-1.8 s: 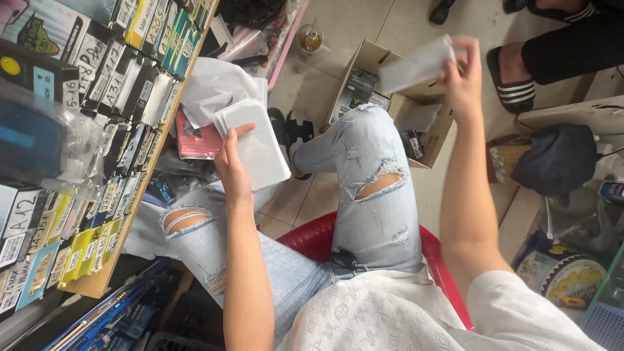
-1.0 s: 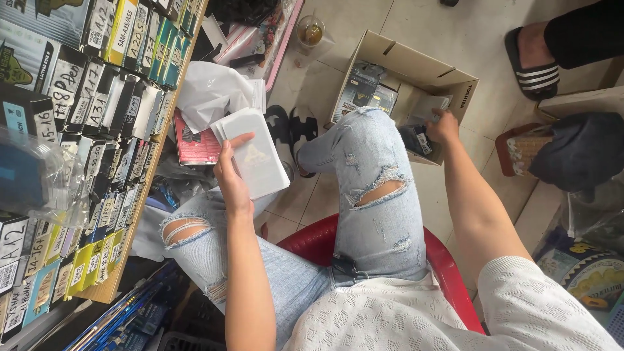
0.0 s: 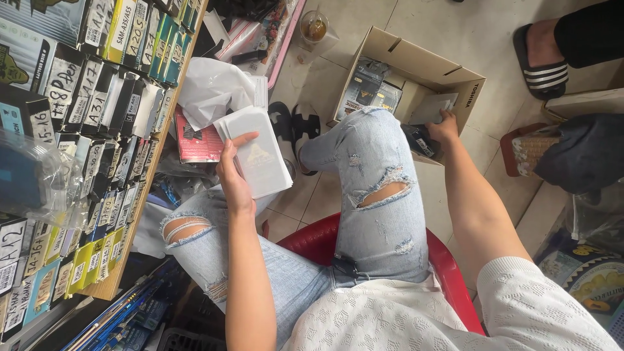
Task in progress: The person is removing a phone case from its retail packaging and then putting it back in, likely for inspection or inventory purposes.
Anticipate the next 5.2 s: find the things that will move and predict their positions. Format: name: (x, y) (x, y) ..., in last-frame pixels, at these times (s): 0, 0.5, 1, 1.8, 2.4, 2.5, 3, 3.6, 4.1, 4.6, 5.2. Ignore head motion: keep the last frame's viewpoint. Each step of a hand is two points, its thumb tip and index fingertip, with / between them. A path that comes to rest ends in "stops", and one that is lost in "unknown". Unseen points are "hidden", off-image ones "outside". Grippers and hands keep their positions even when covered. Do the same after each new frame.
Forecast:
stack of white sleeves: (255, 152) (249, 156) (236, 154) (237, 158) (245, 168) (250, 166) (250, 172) (246, 170) (250, 170) (242, 173) (246, 174)
black screen protector with gold logo: hidden hidden hidden hidden hidden (246, 92) (250, 74) (247, 84) (230, 101) (216, 99) (224, 102)
translucent white sleeve: hidden hidden (241, 150) (246, 144) (249, 147) (255, 146) (250, 143) (244, 151) (250, 156) (239, 160) (246, 161)
left hand: (228, 140)/(257, 130) (231, 146)/(245, 130) (230, 148)/(226, 129) (218, 138)/(213, 124) (241, 138)/(256, 141) (244, 138)/(259, 141) (242, 141)/(254, 150) (225, 138)/(242, 136) (230, 140)/(247, 151) (213, 141)/(235, 148) (222, 139)/(242, 145)
right hand: (428, 123)/(443, 109) (408, 63)/(413, 47) (225, 103)/(225, 84) (241, 99)/(239, 91) (240, 99)/(241, 104) (253, 75)/(249, 80) (260, 66)/(269, 77) (256, 60)/(256, 65) (243, 85)/(224, 44) (221, 143)/(200, 137) (225, 138)/(199, 105)

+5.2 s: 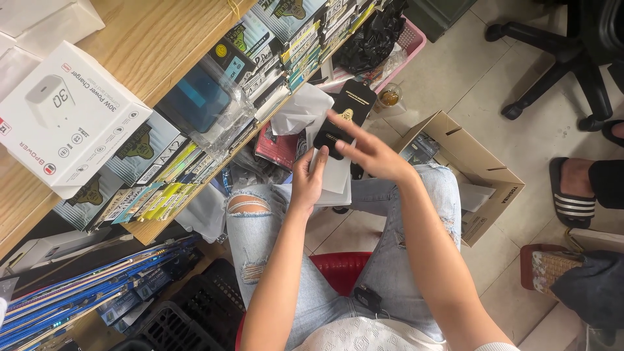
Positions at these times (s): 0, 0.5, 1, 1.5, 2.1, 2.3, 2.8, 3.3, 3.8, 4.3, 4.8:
stack of white sleeves: (331, 179) (333, 181) (330, 179) (332, 179) (328, 209) (335, 232) (351, 283) (342, 271) (347, 274) (349, 289) (353, 290)
black screen protector with gold logo: (344, 119) (349, 121) (345, 119) (346, 123) (343, 152) (341, 174) (362, 232) (350, 219) (357, 221) (364, 237) (374, 245)
translucent white sleeve: (335, 170) (338, 170) (334, 170) (337, 170) (332, 200) (338, 223) (355, 273) (344, 261) (349, 265) (353, 280) (358, 284)
left hand: (327, 145)/(336, 156) (330, 146)/(338, 159) (325, 147)/(333, 158) (331, 145)/(336, 164) (323, 177)/(328, 185) (328, 202)/(337, 202) (345, 254)/(352, 255) (333, 249)/(339, 237) (338, 249)/(345, 247) (348, 258)/(354, 264) (356, 263)/(360, 269)
right hand: (335, 145)/(326, 114) (348, 126)/(337, 105) (327, 159)/(311, 139) (356, 113)/(361, 81) (326, 195)/(315, 173) (330, 218)/(317, 202) (376, 235)/(363, 213) (355, 266)/(343, 238) (366, 252)/(351, 232) (364, 254)/(358, 221) (378, 248)/(372, 217)

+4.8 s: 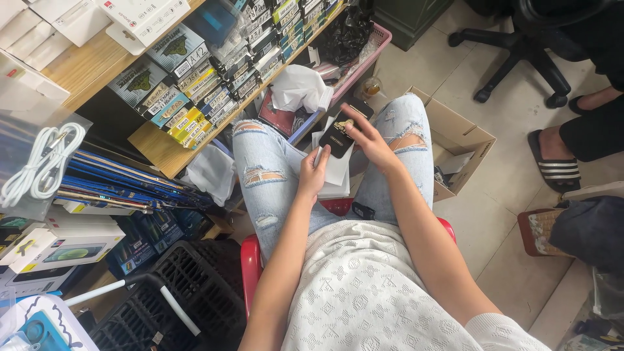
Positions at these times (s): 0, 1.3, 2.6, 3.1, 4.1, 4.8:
black screen protector with gold logo: (344, 127) (341, 126) (331, 121) (340, 125) (329, 120) (345, 127)
left hand: (331, 143)/(338, 156) (326, 140)/(333, 153) (319, 144)/(328, 151) (326, 138)/(332, 153) (317, 142)/(326, 149) (327, 143)/(333, 158)
right hand: (346, 124)/(341, 105) (334, 143)/(332, 114) (329, 160)/(318, 141) (349, 124)/(347, 105) (330, 145)/(322, 138) (338, 140)/(339, 110)

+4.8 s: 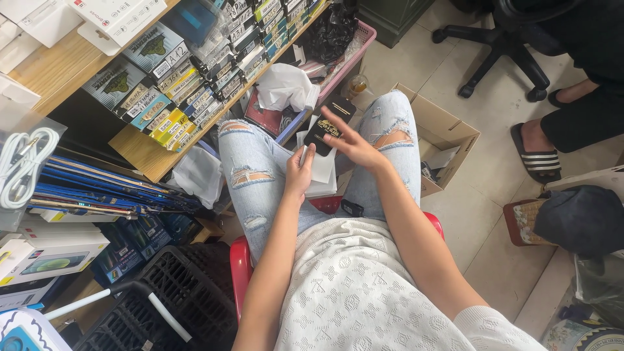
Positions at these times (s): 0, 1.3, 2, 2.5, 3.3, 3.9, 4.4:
black screen protector with gold logo: (330, 125) (328, 124) (331, 124) (334, 123) (346, 111) (345, 107) (335, 123)
right hand: (323, 138)/(323, 108) (314, 156)/(304, 131) (345, 116)/(360, 90) (340, 120)/(339, 113) (359, 106)/(358, 108) (358, 107)/(359, 99) (345, 115)/(341, 114)

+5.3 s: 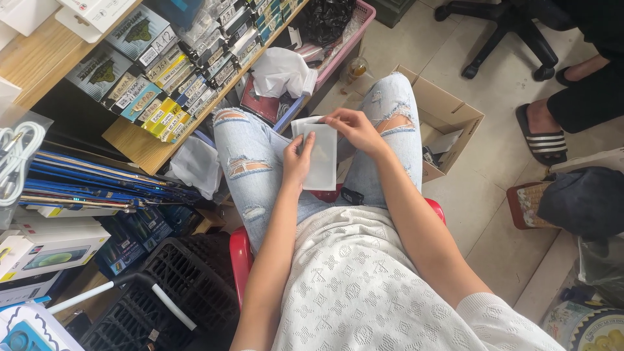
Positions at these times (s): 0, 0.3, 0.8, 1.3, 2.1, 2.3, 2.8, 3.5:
stack of white sleeves: (313, 153) (312, 150) (318, 151) (321, 150) (321, 148) (327, 149) (330, 158) (319, 144)
translucent white sleeve: (320, 157) (318, 154) (322, 155) (325, 154) (326, 154) (332, 156) (337, 165) (457, 160)
open cardboard box: (433, 122) (433, 122) (427, 123) (428, 131) (440, 155) stops
left hand: (317, 131)/(321, 138) (315, 126)/(305, 131) (322, 130)/(321, 133) (324, 130)/(325, 138) (325, 129)/(326, 138) (334, 132)/(335, 139) (342, 145)/(342, 148) (311, 126)/(325, 133)
right hand: (325, 119)/(321, 121) (371, 87)/(364, 80) (424, 173)/(431, 161) (421, 181)/(419, 176) (425, 146)/(423, 144) (386, 120)/(385, 114) (353, 151)/(353, 139) (476, 160)/(472, 159)

